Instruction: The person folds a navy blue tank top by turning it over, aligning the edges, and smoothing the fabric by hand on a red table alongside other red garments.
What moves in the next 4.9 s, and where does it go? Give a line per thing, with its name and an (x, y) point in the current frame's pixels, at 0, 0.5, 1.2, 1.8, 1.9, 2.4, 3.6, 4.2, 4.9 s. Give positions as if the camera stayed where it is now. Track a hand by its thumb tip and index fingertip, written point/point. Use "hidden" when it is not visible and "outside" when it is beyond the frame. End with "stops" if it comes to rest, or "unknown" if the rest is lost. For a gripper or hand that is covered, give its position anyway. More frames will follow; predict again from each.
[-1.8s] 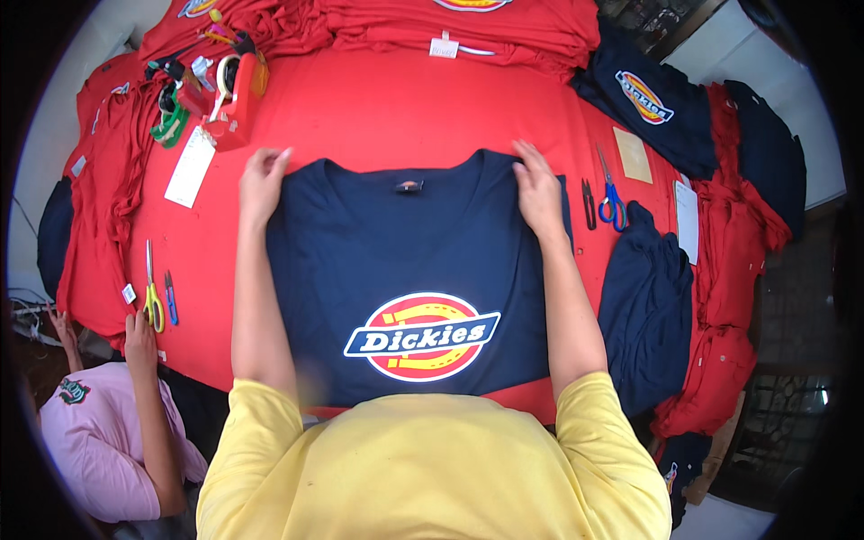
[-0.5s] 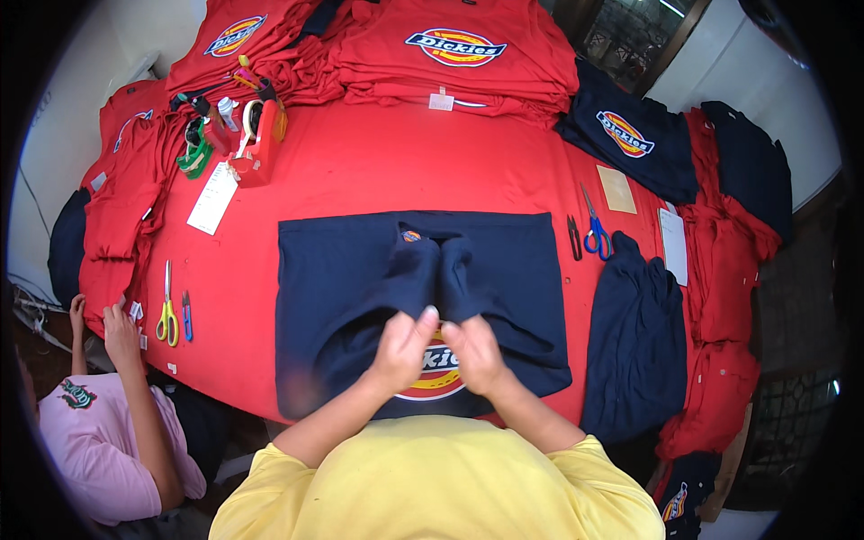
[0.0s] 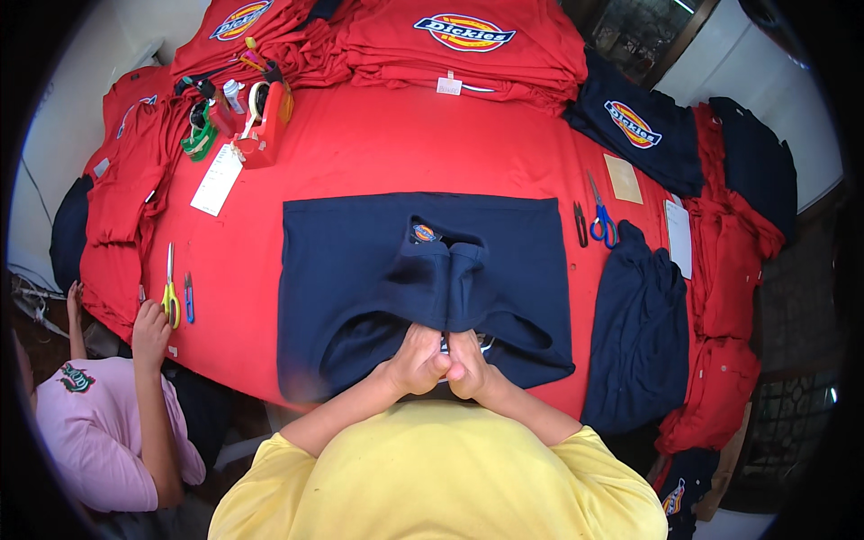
left hand: (441, 365)/(458, 295) (413, 288)/(433, 267) (423, 309)/(443, 319) (456, 345)/(460, 348) (458, 349)/(460, 349) (464, 356)/(464, 348) (458, 348)/(460, 340) (459, 348)/(461, 341) (303, 239)/(329, 236)
right hand: (453, 374)/(435, 296) (450, 263)/(440, 259) (459, 263)/(457, 260) (522, 252)/(508, 239) (523, 252)/(506, 240) (523, 253)/(505, 242) (519, 254)/(505, 243) (521, 254)/(503, 244) (556, 247)/(536, 244)

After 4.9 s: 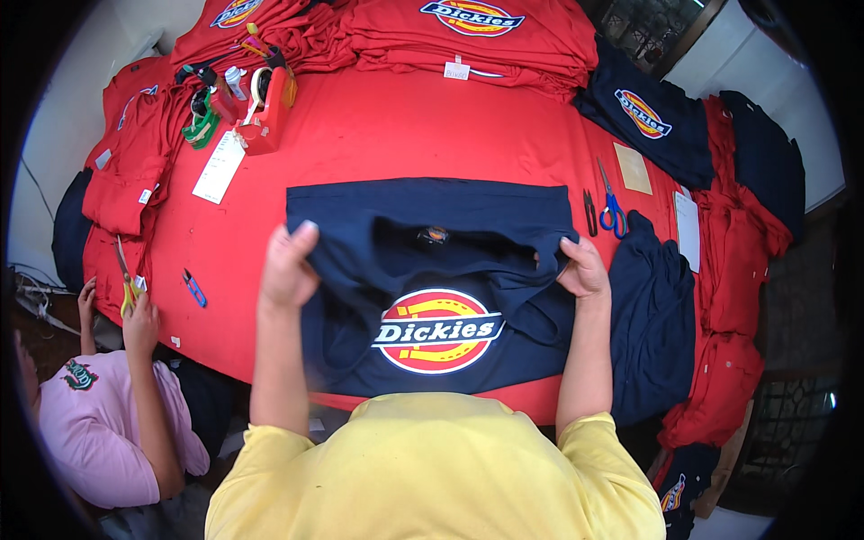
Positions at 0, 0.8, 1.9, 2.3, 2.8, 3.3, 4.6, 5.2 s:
navy Dickies tank top: (432, 286) (434, 285) (430, 289) (434, 288) (431, 284) (434, 286) (433, 262) (428, 264)
left hand: (306, 226)/(333, 222) (302, 333)/(289, 321) (351, 176)/(341, 180) (388, 174)/(381, 185) (449, 295)/(444, 261) (453, 297)/(440, 245) (292, 325)/(279, 283) (438, 357)/(436, 349)
right hand: (565, 235)/(545, 232) (571, 342)/(581, 332) (518, 201)/(532, 194) (525, 186)/(520, 192) (457, 299)/(463, 260) (493, 279)/(463, 247) (567, 345)/(574, 338) (466, 370)/(462, 360)

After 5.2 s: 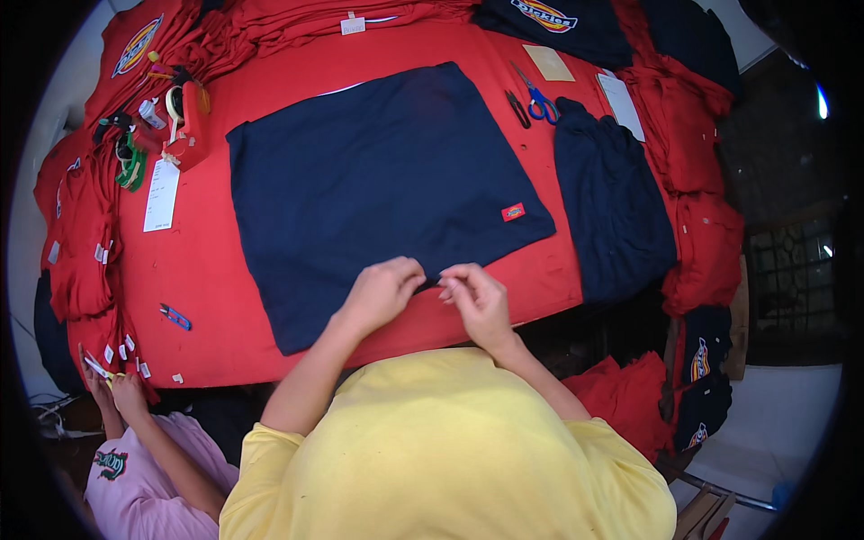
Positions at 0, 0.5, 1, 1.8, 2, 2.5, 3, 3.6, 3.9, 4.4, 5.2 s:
navy Dickies tank top: (381, 196) (294, 231) outside (387, 166) (393, 179) (388, 184) (386, 179) (378, 184) (374, 184) (338, 130) (379, 202)
left hand: (420, 281)/(417, 274) (55, 316)/(34, 301) unknown
right hand: (452, 282)/(444, 275) (550, 200)/(556, 175) (561, 29)/outside (415, 226)/(406, 199) (429, 254)/(419, 228) (401, 199)/(391, 177) (381, 146)/(382, 118) (502, 241)/(510, 237) (496, 188)/(468, 186) outside (445, 289)/(433, 263)

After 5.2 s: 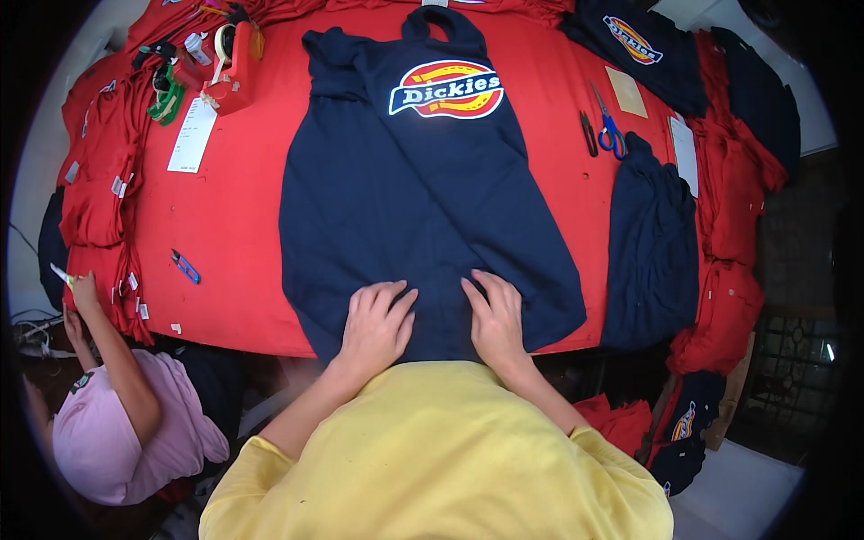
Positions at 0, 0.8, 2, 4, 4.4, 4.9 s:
navy Dickies tank top: (425, 196) (418, 189) (427, 128) outside (437, 241) (420, 207)
left hand: (408, 311)/(413, 280) (410, 132)/(399, 94) (440, 198)/(434, 159) unknown
right hand: (472, 302)/(467, 274) (464, 112)/(456, 95) (480, 175)/(474, 155) unknown

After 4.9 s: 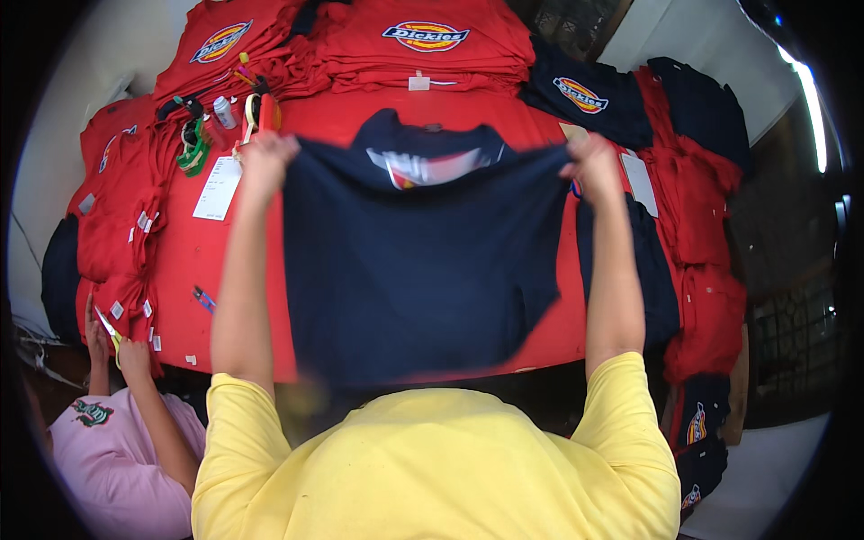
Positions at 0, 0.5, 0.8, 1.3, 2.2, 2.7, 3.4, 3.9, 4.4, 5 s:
navy Dickies tank top: (421, 256) (421, 219) (459, 260) (607, 92) (593, 98) stops
navy Dickies tank top: (648, 270) (648, 270) (648, 270) (648, 270) (683, 218) (690, 257) (503, 307) (490, 306) (478, 319) (459, 352)
left hand: (288, 145)/(280, 148) (225, 138)/(231, 134) (169, 133)/(173, 110) outside (504, 259)/(504, 245) (498, 302)/(501, 292) (380, 251)/(380, 246) (379, 260)/(376, 255) (376, 258)/(370, 257) (385, 456)/(391, 449)
right hand: (572, 146)/(574, 149) (628, 197)/(624, 197) (713, 246)/(710, 245) (749, 129)/(745, 124) (625, 217)/(629, 221) (643, 244)/(645, 245) (540, 255)/(536, 247) (527, 256)/(525, 250) (473, 286)/(462, 278) (395, 444)/(402, 430)

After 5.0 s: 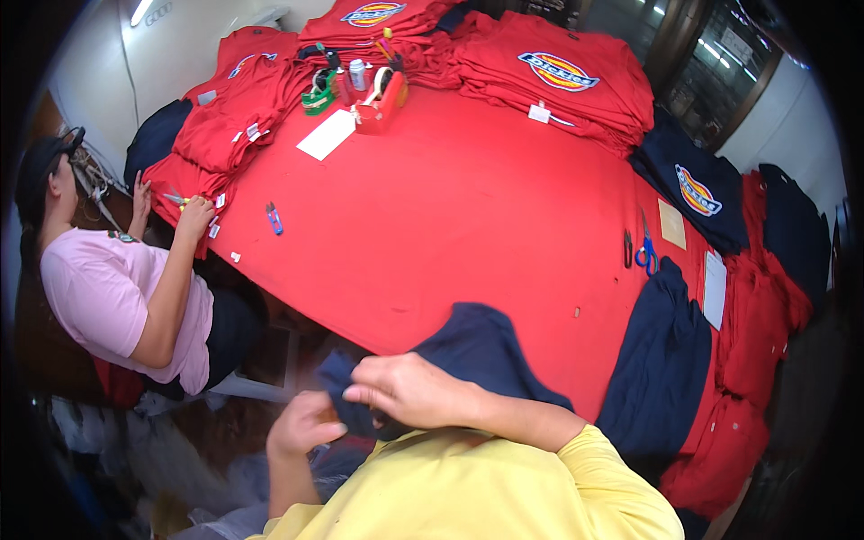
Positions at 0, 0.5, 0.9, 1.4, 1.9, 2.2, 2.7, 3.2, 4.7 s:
navy Dickies tank top: (466, 364) (433, 378) (417, 388) (460, 378) (461, 405) (473, 369) (492, 292) stops
left hand: (342, 411)/(351, 410) (349, 383)/(344, 375) (308, 321)/(331, 320) (321, 336)/(333, 283) (323, 357)/(343, 354) (294, 280)/(315, 273) (434, 172)/(447, 168) (446, 167)/(445, 181) (437, 170)/(423, 172)
right hand: (353, 400)/(369, 394) (557, 357)/(528, 350) (539, 405)/(518, 411) (608, 425)/(573, 410) (596, 413)/(581, 399) (630, 393)/(616, 377) (625, 232)/(607, 223) (606, 242)/(600, 243) (611, 235)/(615, 254)

